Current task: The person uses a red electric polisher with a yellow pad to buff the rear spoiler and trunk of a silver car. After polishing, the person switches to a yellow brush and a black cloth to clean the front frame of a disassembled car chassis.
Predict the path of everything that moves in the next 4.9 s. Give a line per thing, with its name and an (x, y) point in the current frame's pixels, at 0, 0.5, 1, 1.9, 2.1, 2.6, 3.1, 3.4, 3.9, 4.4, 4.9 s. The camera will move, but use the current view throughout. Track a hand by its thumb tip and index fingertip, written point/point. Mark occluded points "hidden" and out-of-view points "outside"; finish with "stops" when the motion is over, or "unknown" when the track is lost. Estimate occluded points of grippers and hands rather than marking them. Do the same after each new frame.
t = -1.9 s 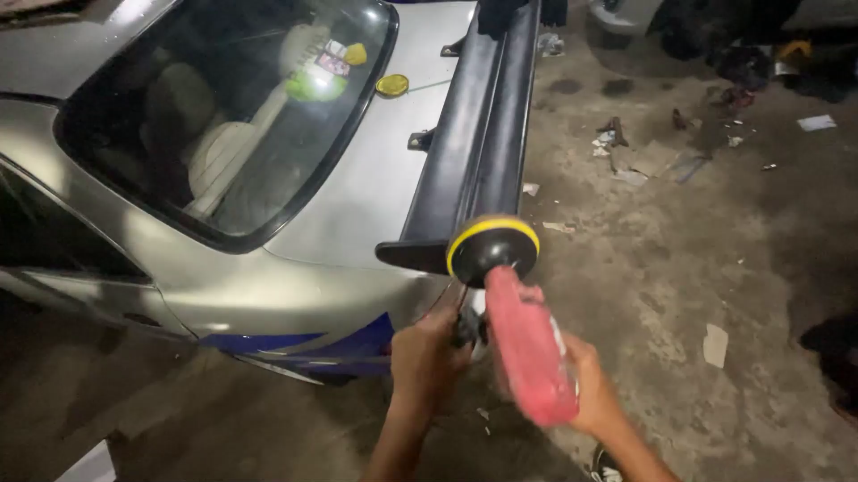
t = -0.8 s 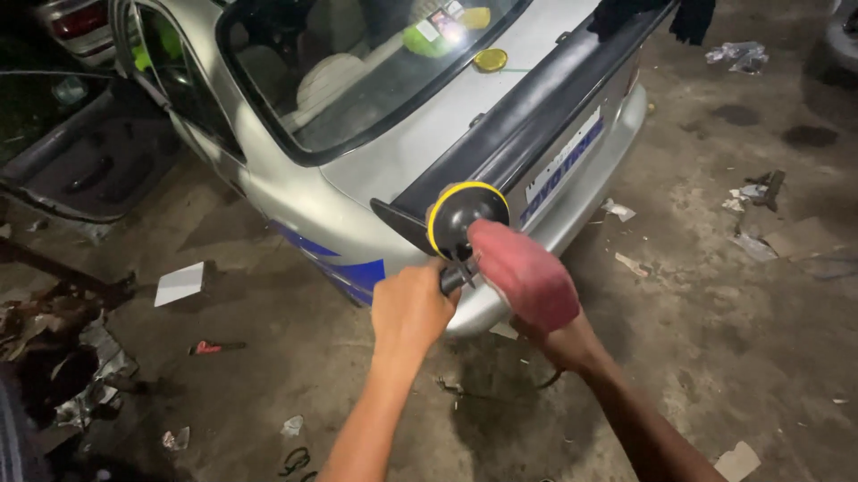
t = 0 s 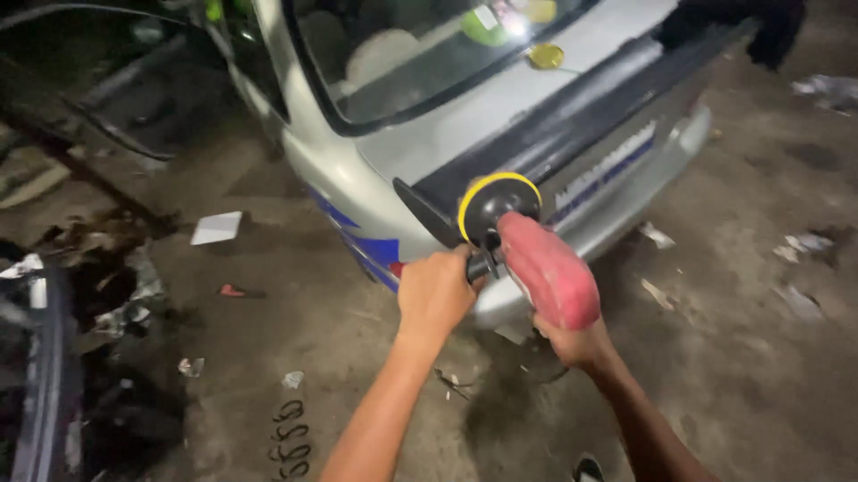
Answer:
red electric polisher with yellow pad: (531, 254) (552, 227) (565, 230) (597, 209) (628, 177) (658, 152) (651, 168) (667, 136) (685, 125) (736, 87) (753, 87)
left hand: (481, 285)/(468, 262) (520, 263)/(499, 244) (528, 262)/(511, 247) (568, 235)/(551, 227) (598, 212)/(579, 202) (635, 187)/(615, 174) (621, 198)/(605, 190) (633, 157)/(624, 148) (656, 144)/(641, 132) (718, 107)/(710, 99) (732, 105)/(725, 99)
right hand: (528, 310)/(524, 302) (572, 272)/(566, 264) (580, 279)/(575, 270) (607, 258)/(600, 247) (639, 225)/(631, 213) (673, 198)/(663, 187) (663, 214)/(653, 201) (665, 196)/(658, 182) (685, 180)/(677, 166) (733, 150)/(720, 137) (746, 148)/(733, 135)

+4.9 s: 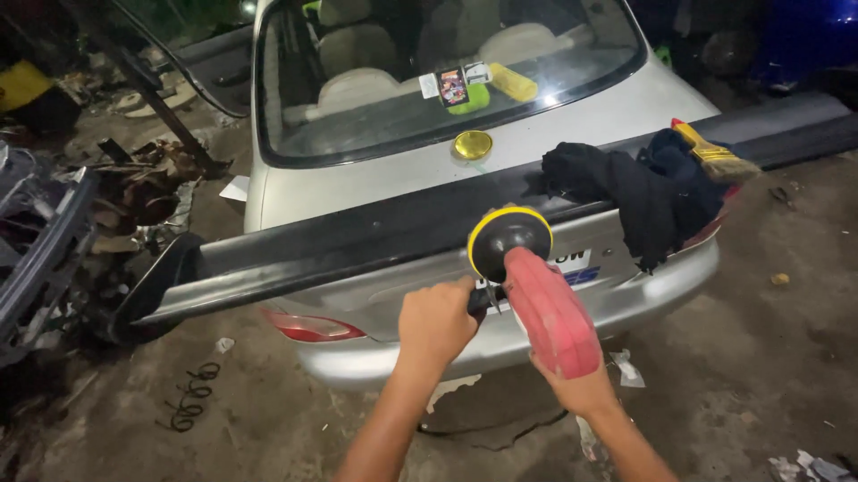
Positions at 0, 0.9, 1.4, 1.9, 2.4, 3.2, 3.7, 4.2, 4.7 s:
red electric polisher with yellow pad: (539, 292) (390, 330) (347, 322) (313, 323) (283, 329) (204, 361) (189, 380) (196, 378) (94, 408)
left hand: (455, 310)/(466, 296) (315, 345)/(321, 328) (274, 344)/(274, 316) (245, 356)/(243, 330) (220, 366)/(219, 350) (113, 384)/(118, 363) (85, 402)/(91, 383) (87, 407)/(91, 385) (64, 404)/(54, 387)
right hand: (518, 358)/(524, 333) (386, 387)/(400, 360) (342, 385)/(361, 358) (310, 386)/(329, 355) (275, 389)/(297, 357) (215, 418)/(221, 408) (220, 427)/(223, 420) (238, 427)/(237, 423) (67, 450)/(116, 418)

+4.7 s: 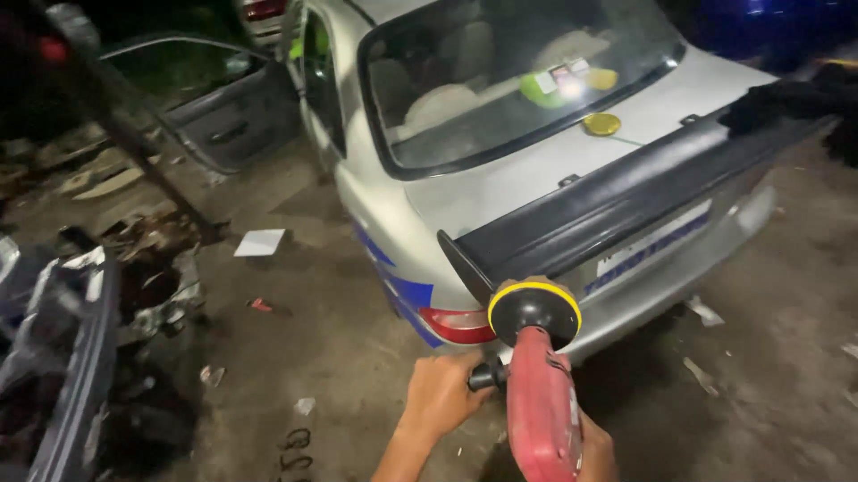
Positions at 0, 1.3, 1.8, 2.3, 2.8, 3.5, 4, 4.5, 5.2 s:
red electric polisher with yellow pad: (538, 378) (455, 369) (419, 334) (395, 328) (393, 315) (377, 272) (379, 264) (382, 276) (366, 247)
left hand: (489, 389)/(473, 374) (399, 349)/(397, 341) (391, 324)/(410, 310) (375, 317)/(379, 314) (371, 311)/(378, 306) (363, 255)/(367, 252) (365, 250)/(373, 247) (369, 257)/(368, 251) (352, 242)/(353, 244)
right hand: (543, 421)/(551, 385) (465, 423)/(472, 396) (386, 376)/(412, 351) (356, 360)/(373, 355) (361, 356)/(381, 328) (345, 294)/(369, 279) (346, 285)/(364, 273) (344, 293)/(371, 286) (341, 265)/(352, 256)

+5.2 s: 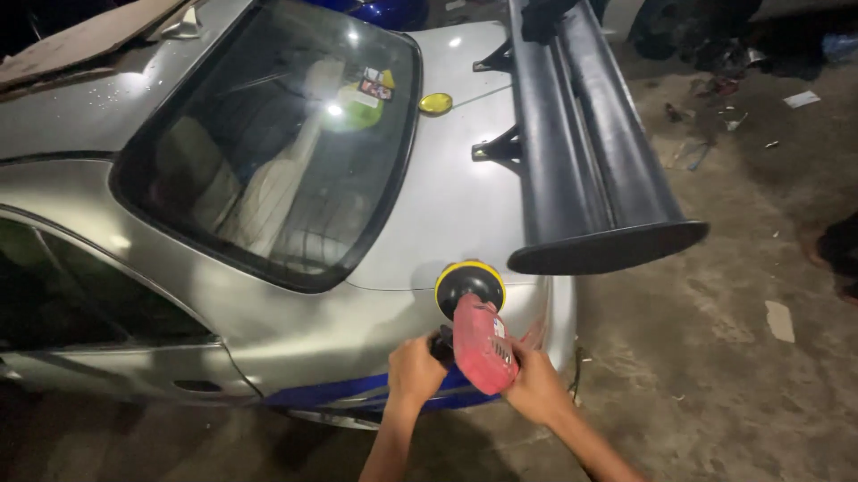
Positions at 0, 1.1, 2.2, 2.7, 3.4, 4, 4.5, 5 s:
red electric polisher with yellow pad: (479, 328) (319, 329) (415, 338) (302, 342) (232, 343) (232, 345) (160, 302) (134, 302)
left hand: (447, 348)/(443, 351) (306, 351)/(303, 354) (388, 357)/(387, 360) (281, 360)/(284, 359) (210, 357)/(209, 358) (212, 362)/(211, 361) (129, 325)/(136, 324) (109, 320)/(110, 314)
right hand: (495, 372)/(483, 352) (310, 360)/(314, 345) (411, 373)/(411, 349) (293, 378)/(295, 368) (223, 379)/(231, 374) (225, 377)/(231, 374) (150, 337)/(164, 327) (125, 342)/(139, 328)

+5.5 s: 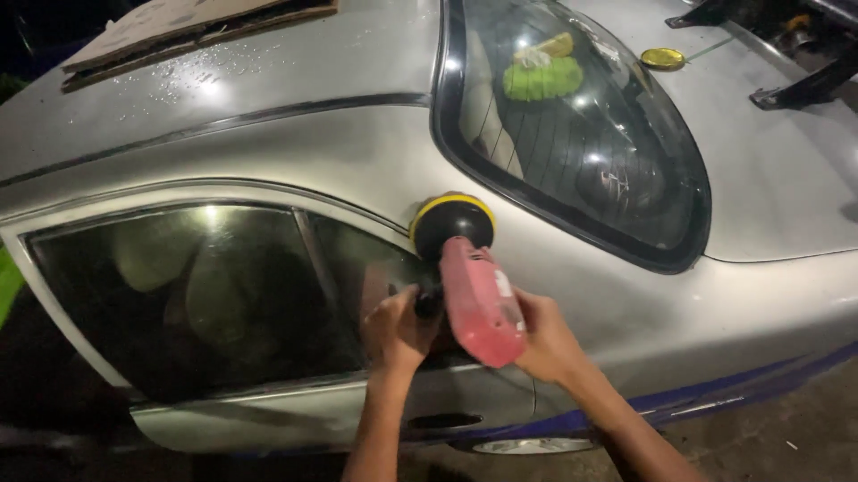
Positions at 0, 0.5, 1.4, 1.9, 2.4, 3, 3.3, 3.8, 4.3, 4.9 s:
red electric polisher with yellow pad: (471, 280) (555, 308) (779, 324) (760, 362) (739, 353) outside outside outside (853, 284) outside
left hand: (441, 304)/(425, 310) (486, 335)/(494, 317) (726, 346)/(712, 346) (702, 386)/(698, 381) (687, 380)/(677, 373) outside outside outside (849, 302)/(852, 313) outside
right hand: (482, 334)/(479, 290) (561, 368)/(561, 343) (798, 381)/(818, 384) (791, 409)/(771, 389) (763, 411)/(752, 401) outside outside outside outside/(849, 333) outside

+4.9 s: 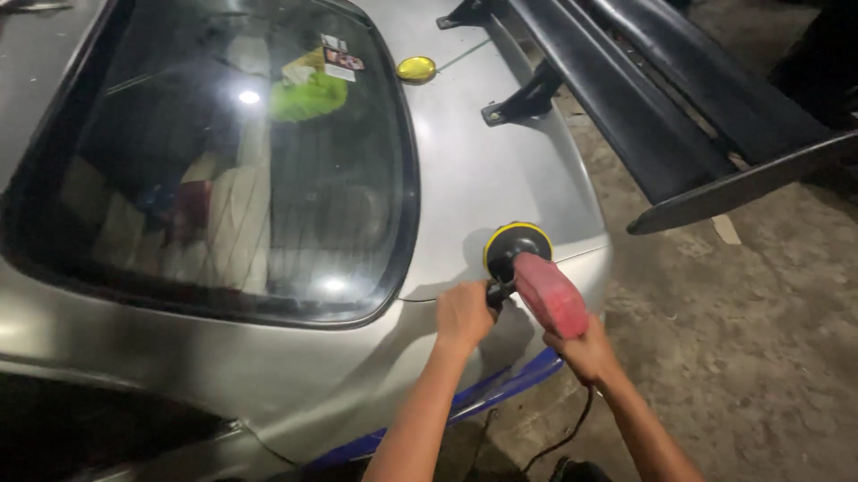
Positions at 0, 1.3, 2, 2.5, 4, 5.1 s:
red electric polisher with yellow pad: (539, 281) (547, 322) (529, 346) (424, 368) (556, 341) (577, 325)
left hand: (485, 308)/(482, 301) (526, 362)/(511, 367) (510, 385)/(498, 386) (401, 414)/(389, 422) (510, 383)/(510, 378) (555, 365)/(543, 373)
right hand: (548, 336)/(553, 325) (585, 352)/(565, 342) (566, 382)/(547, 370) (460, 409)/(471, 406) (582, 390)/(583, 385) (614, 368)/(617, 364)

